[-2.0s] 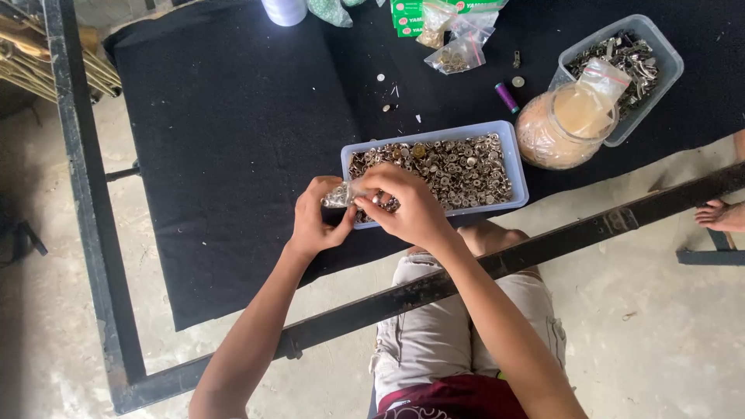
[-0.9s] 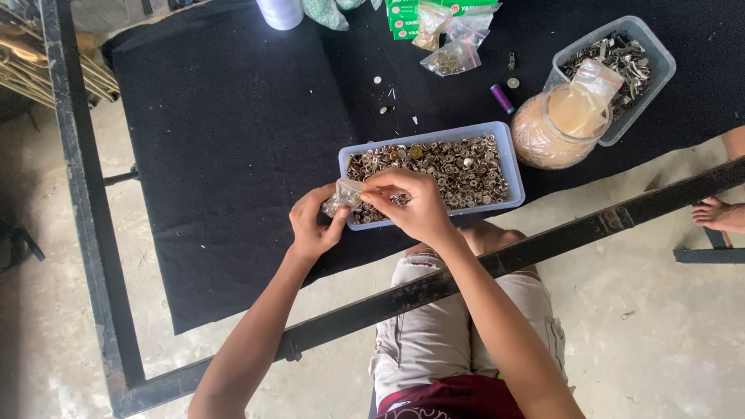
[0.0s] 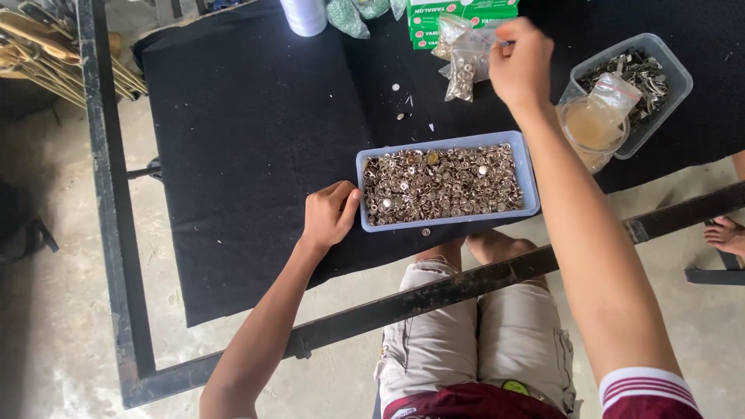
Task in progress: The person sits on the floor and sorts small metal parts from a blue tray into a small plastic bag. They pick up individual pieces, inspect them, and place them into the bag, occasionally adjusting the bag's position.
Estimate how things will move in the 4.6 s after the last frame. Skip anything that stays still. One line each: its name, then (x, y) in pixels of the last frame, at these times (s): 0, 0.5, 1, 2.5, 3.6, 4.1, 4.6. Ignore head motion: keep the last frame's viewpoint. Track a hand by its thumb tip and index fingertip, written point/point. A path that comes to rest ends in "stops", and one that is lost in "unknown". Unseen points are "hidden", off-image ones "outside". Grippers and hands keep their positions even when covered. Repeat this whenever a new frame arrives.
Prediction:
nearly empty clear zip bag: (613, 95) hidden hidden (369, 183) (367, 180) (367, 177) (360, 182)
left hand: (356, 190)/(351, 204) (372, 207)/(371, 187) (366, 205)/(367, 182) (349, 192)/(345, 183) (333, 197)/(343, 179) (331, 176)/(337, 166) (311, 185)/(325, 183)
right hand: (496, 41)/(495, 33) (588, 103)/(607, 102) (527, 97)/(509, 76) (384, 183)/(383, 177) (385, 176)/(385, 168) (385, 179)/(382, 169) (384, 181)/(386, 175)

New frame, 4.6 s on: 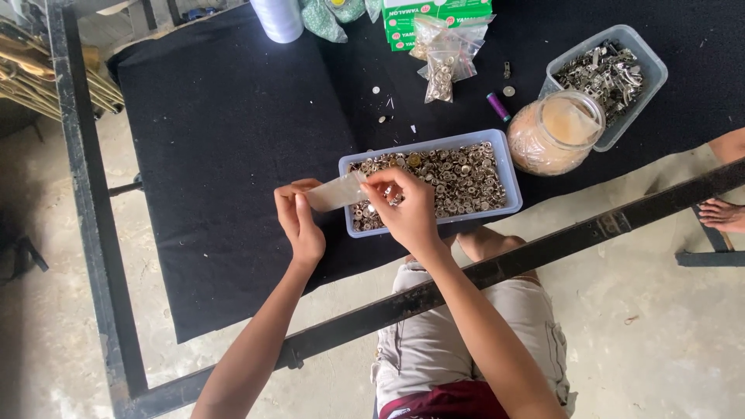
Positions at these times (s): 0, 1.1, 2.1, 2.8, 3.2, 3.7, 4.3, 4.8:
left hand: (292, 195)/(306, 191) (347, 207)/(347, 191) (356, 217)/(348, 182) (353, 202)/(340, 180) (347, 205)/(341, 180) stops
right hand: (364, 187)/(365, 181) (350, 213)/(345, 206) (351, 214)/(344, 210) (411, 169)/(412, 162) (402, 175)/(401, 161) (406, 169)/(407, 159) (399, 176)/(404, 160) (406, 164)/(409, 155)

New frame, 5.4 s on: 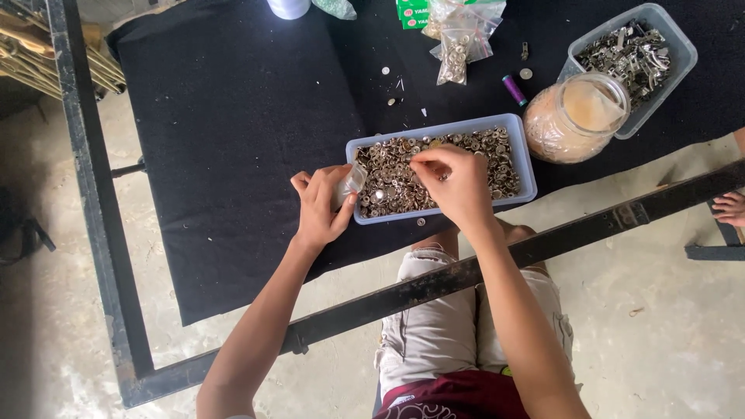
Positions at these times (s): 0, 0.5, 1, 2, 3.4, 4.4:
nearly empty clear zip bag: (350, 183) (352, 185) (354, 188) (365, 185) (363, 189) (369, 185)
left hand: (358, 196)/(352, 168) (362, 196)/(351, 172) (359, 197)/(356, 172) (370, 200)/(370, 181) (370, 199)/(368, 179) (390, 199)/(387, 167)
right hand: (413, 166)/(410, 159) (394, 197)/(388, 189) (388, 189)/(378, 183) (383, 190)/(382, 176) (391, 186)/(378, 177) (390, 186)/(386, 168)

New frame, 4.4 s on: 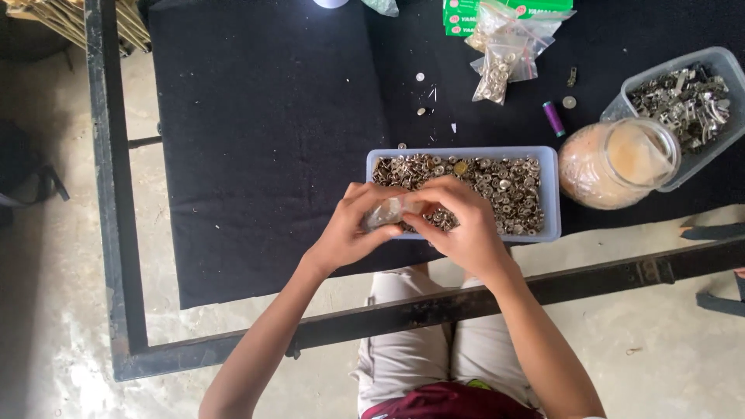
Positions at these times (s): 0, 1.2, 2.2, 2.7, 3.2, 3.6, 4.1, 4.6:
nearly empty clear zip bag: (385, 212) (444, 189) (497, 178) (504, 175) (509, 180) (486, 194) (484, 184) (412, 174)
blue tray of metal snaps: (463, 193) (478, 192) (488, 202) (469, 203) stops
left hand: (406, 231)/(407, 195) (401, 222)/(407, 169) (474, 202)/(464, 176) (467, 225)/(450, 191) (466, 225)/(452, 194) (447, 207)/(451, 188) (451, 222)/(457, 186) (410, 196)/(408, 182)
right hand: (408, 217)/(407, 198) (469, 191)/(473, 191) (518, 174)/(530, 171) (534, 179)/(539, 165) (511, 197)/(533, 158) (486, 214)/(497, 177) (489, 208)/(496, 207) (478, 227)/(469, 203)

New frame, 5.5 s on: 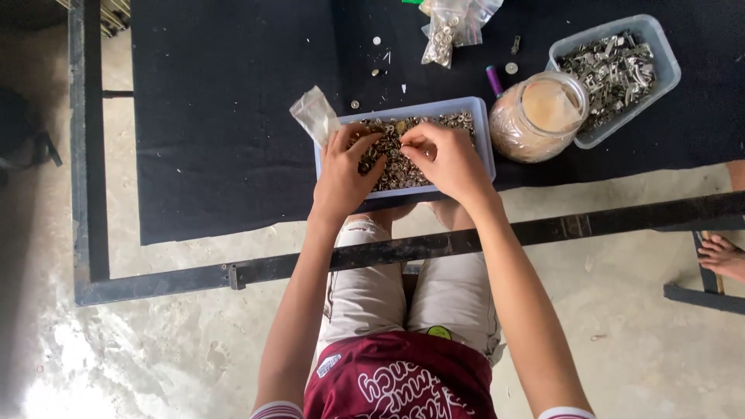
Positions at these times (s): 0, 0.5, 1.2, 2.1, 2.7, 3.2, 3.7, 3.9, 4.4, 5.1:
left hand: (383, 156)/(380, 138) (383, 160)/(385, 152) (383, 144)/(387, 116) (399, 147)/(402, 146) (393, 149)/(398, 140) (407, 171)/(409, 158) (392, 167)/(405, 153) (391, 164)/(403, 155) (394, 147)/(399, 146) (399, 149)/(399, 140)
right hand: (405, 151)/(400, 141) (414, 151)/(402, 143) (419, 144)/(409, 137) (406, 147)/(403, 142) (404, 149)/(403, 143) (446, 132)/(427, 143) (443, 131)/(423, 122) (423, 152)/(411, 148) (409, 156)/(405, 149) (413, 150)/(409, 139)

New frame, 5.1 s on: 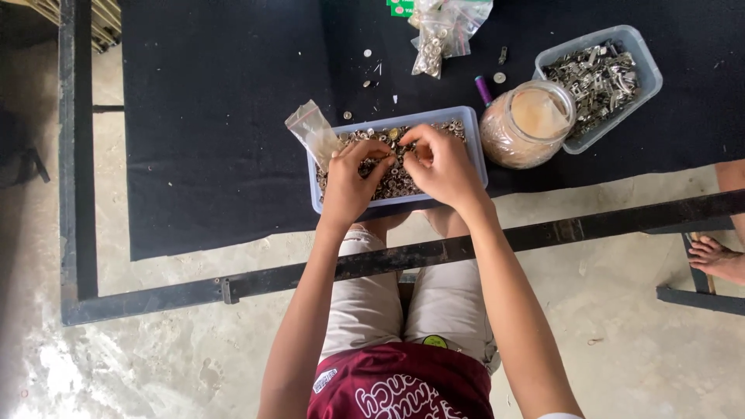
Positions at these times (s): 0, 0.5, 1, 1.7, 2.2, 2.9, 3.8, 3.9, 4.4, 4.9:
left hand: (392, 157)/(392, 148) (385, 155)/(395, 149) (391, 157)/(396, 151) (390, 154)/(387, 146) (399, 166)/(392, 159) (399, 165)/(392, 143) (402, 168)/(393, 153) stops
right hand: (406, 158)/(402, 147) (397, 164)/(395, 153) (398, 164)/(395, 149) (439, 135)/(427, 139) (431, 132)/(413, 124) (433, 140)/(411, 124) (440, 144)/(417, 125) (439, 137)/(424, 116) (424, 125)/(413, 129) (412, 162)/(412, 153)

